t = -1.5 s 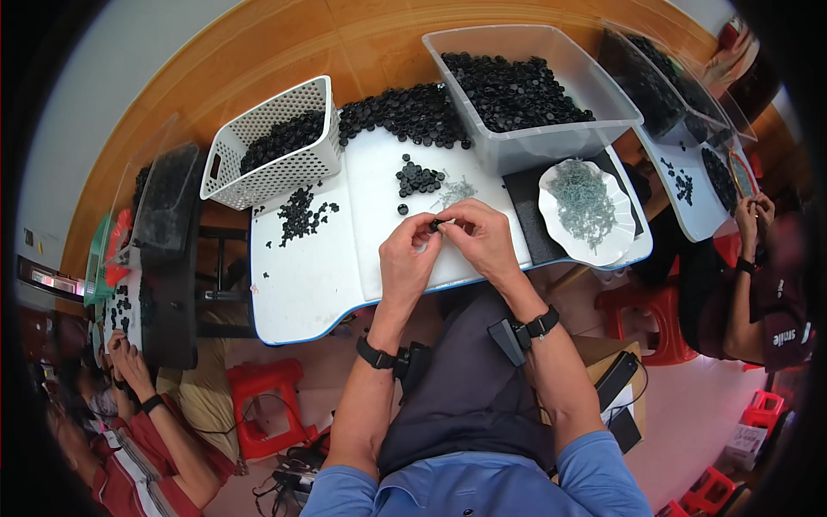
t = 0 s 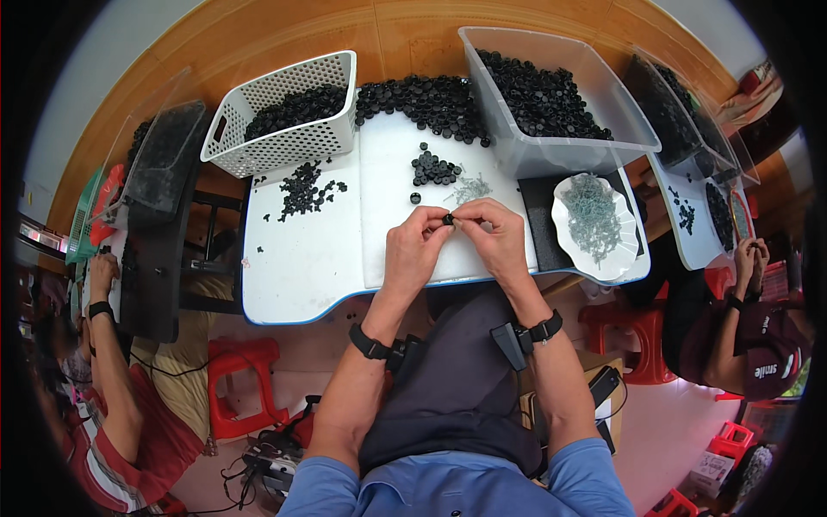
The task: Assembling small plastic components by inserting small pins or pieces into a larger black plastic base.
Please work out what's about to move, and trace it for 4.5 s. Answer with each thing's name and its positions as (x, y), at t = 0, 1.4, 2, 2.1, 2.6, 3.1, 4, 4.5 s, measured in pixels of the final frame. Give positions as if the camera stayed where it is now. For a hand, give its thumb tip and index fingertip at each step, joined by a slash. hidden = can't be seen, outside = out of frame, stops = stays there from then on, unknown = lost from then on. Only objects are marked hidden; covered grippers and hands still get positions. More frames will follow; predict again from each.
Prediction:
round black plastic base: (448, 220) (440, 217) (437, 215) (437, 215) (425, 208) (427, 211) hidden hidden
left hand: (449, 228)/(445, 214) (444, 222)/(441, 214) (441, 222)/(440, 211) (439, 222)/(437, 209) (424, 214)/(421, 203) (430, 217)/(426, 205) (369, 161)/(366, 146) (412, 186)/(404, 179)
right hand: (459, 220)/(455, 214) (482, 204)/(481, 194) (478, 216)/(474, 208) (474, 217)/(471, 208) (465, 219)/(462, 210) (448, 231)/(450, 223) (486, 203)/(487, 196) (484, 205)/(486, 198)

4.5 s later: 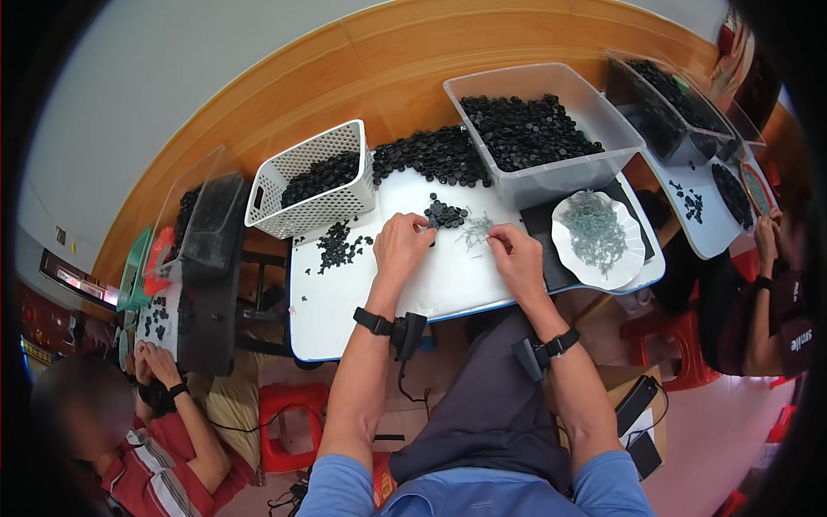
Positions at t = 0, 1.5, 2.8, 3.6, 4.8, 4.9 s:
round black plastic base: hidden (471, 253) (475, 253) (484, 241) (471, 254) (471, 254)
round black plastic base: (428, 242) (428, 242) (428, 242) (437, 244) (466, 258) (466, 257)
left hand: (429, 231)/(422, 226) (475, 258)/(468, 246) (475, 259)/(472, 249) (438, 251)/(430, 235) (470, 263)/(463, 245) (471, 263)/(464, 246)
right hand: (493, 239)/(494, 233) (483, 250)/(481, 243) (482, 255)/(479, 247) (486, 246)/(485, 236) (478, 257)/(477, 249) (478, 257)/(477, 248)

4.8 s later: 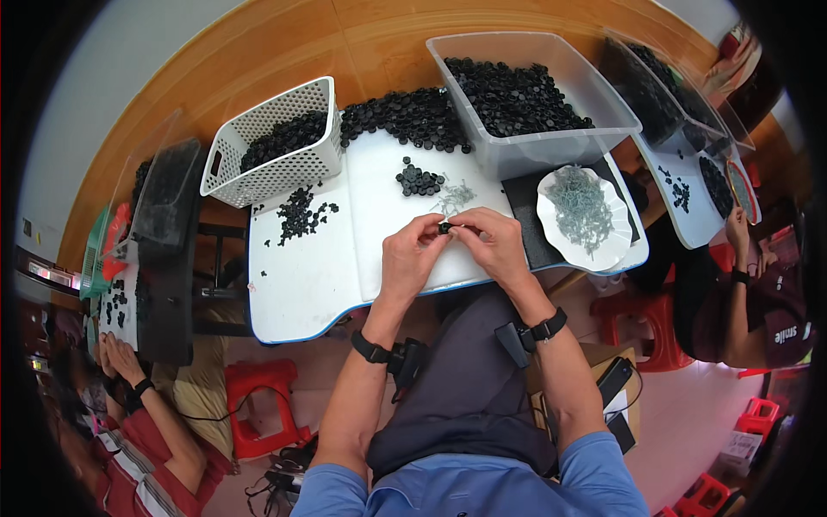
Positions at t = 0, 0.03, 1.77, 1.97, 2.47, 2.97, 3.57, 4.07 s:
left hand: (446, 234)/(438, 215) (446, 234)/(439, 216) (440, 238)/(435, 218) (439, 237)/(438, 221) (436, 231)/(436, 219) (436, 230)/(432, 219) (516, 301)/(529, 271) unknown
right hand: (455, 228)/(454, 220) (456, 228)/(454, 219) (452, 235)/(448, 228) (452, 236)/(447, 225) (476, 211)/(475, 197) (477, 214)/(474, 207) stops

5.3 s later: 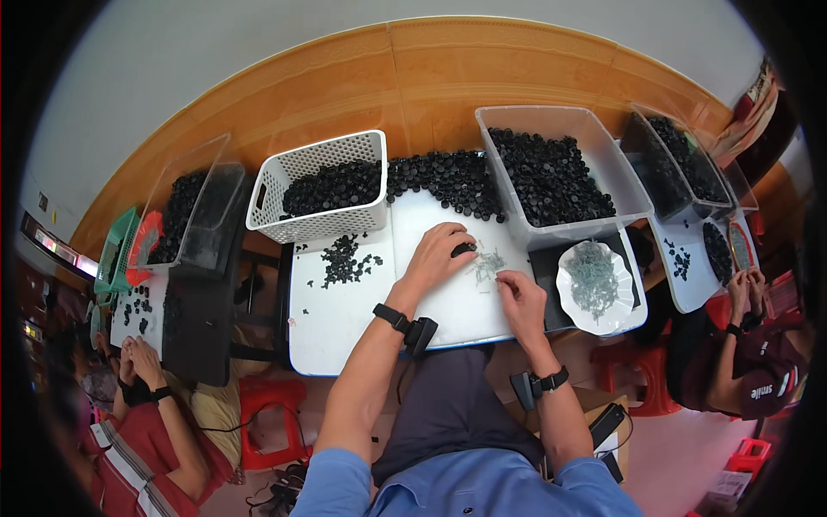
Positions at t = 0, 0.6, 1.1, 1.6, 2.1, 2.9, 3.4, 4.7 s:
small pile of black plastic bases: (460, 248) (455, 271) (447, 270) stops
handful of black plastic bases: hidden hidden (463, 204) (450, 220) (430, 236) (429, 276) hidden hidden
left hand: (474, 258)/(472, 244) (466, 280)/(463, 264) (470, 224)/(472, 199) (462, 230)/(461, 216) (441, 237)/(440, 232) (433, 289)/(427, 265) (420, 297)/(416, 270) (452, 305)/(447, 294)
right hand: (503, 282)/(502, 275) (498, 286)/(498, 278) (496, 287)/(494, 281) (496, 285)/(494, 278) (502, 284)/(499, 276) (501, 283)/(499, 275) (490, 293)/(490, 288) (486, 294)/(487, 289)

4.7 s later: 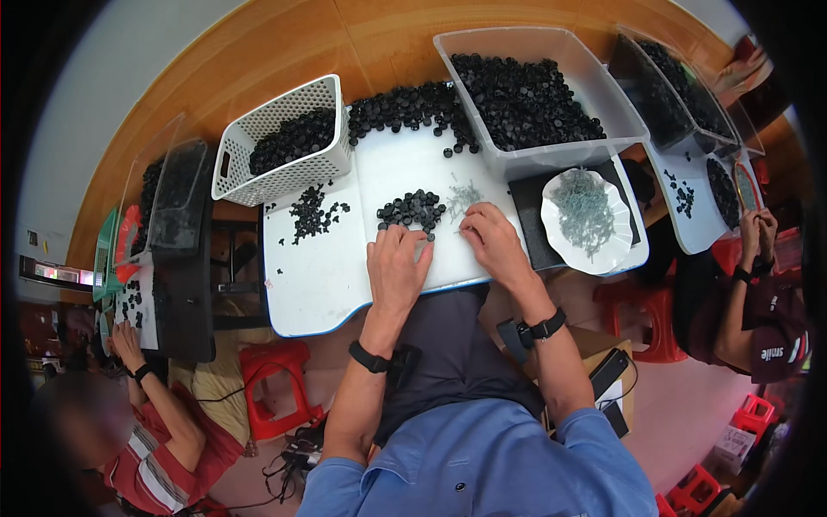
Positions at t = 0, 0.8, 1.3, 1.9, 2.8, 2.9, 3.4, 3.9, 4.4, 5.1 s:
round black plastic base: hidden (448, 239) (452, 236) (458, 239) (457, 236) (457, 235) (458, 230) (470, 224) (466, 227) (457, 233)
round black plastic base: hidden (392, 252) (392, 252) (392, 252) (392, 252) (392, 252) (392, 252) (395, 255) (398, 258) (448, 239)
left hand: (429, 248)/(422, 235) (453, 245)/(448, 233) (455, 243)/(452, 230) (457, 244)/(456, 233) (461, 240)/(455, 229) (462, 241)/(456, 230) (456, 238)/(452, 226) (419, 251)/(417, 231) (398, 267)/(395, 255) (452, 246)/(446, 231)

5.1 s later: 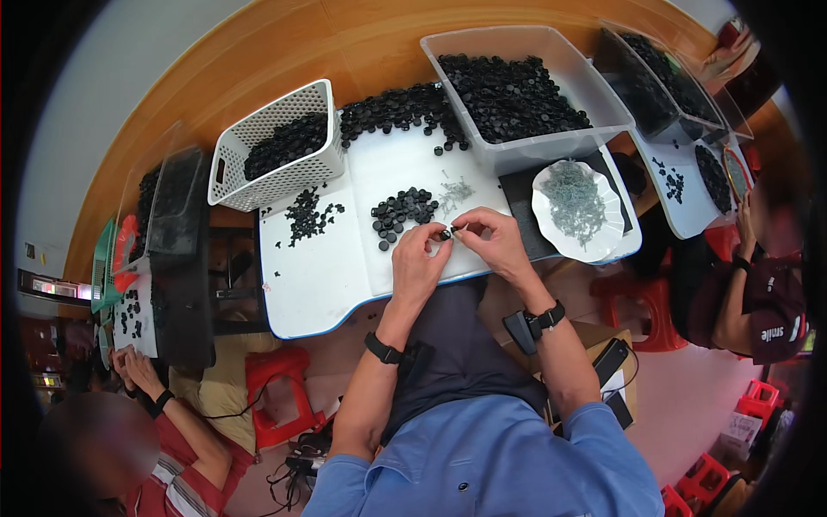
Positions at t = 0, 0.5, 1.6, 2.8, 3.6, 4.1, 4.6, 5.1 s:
right hand: (459, 234)/(455, 224) (458, 236)/(453, 226) (459, 234)/(454, 227) (458, 237)/(455, 230) (454, 240)/(450, 233) (456, 235)/(454, 228) (469, 216)/(467, 208) (462, 204)/(459, 200)

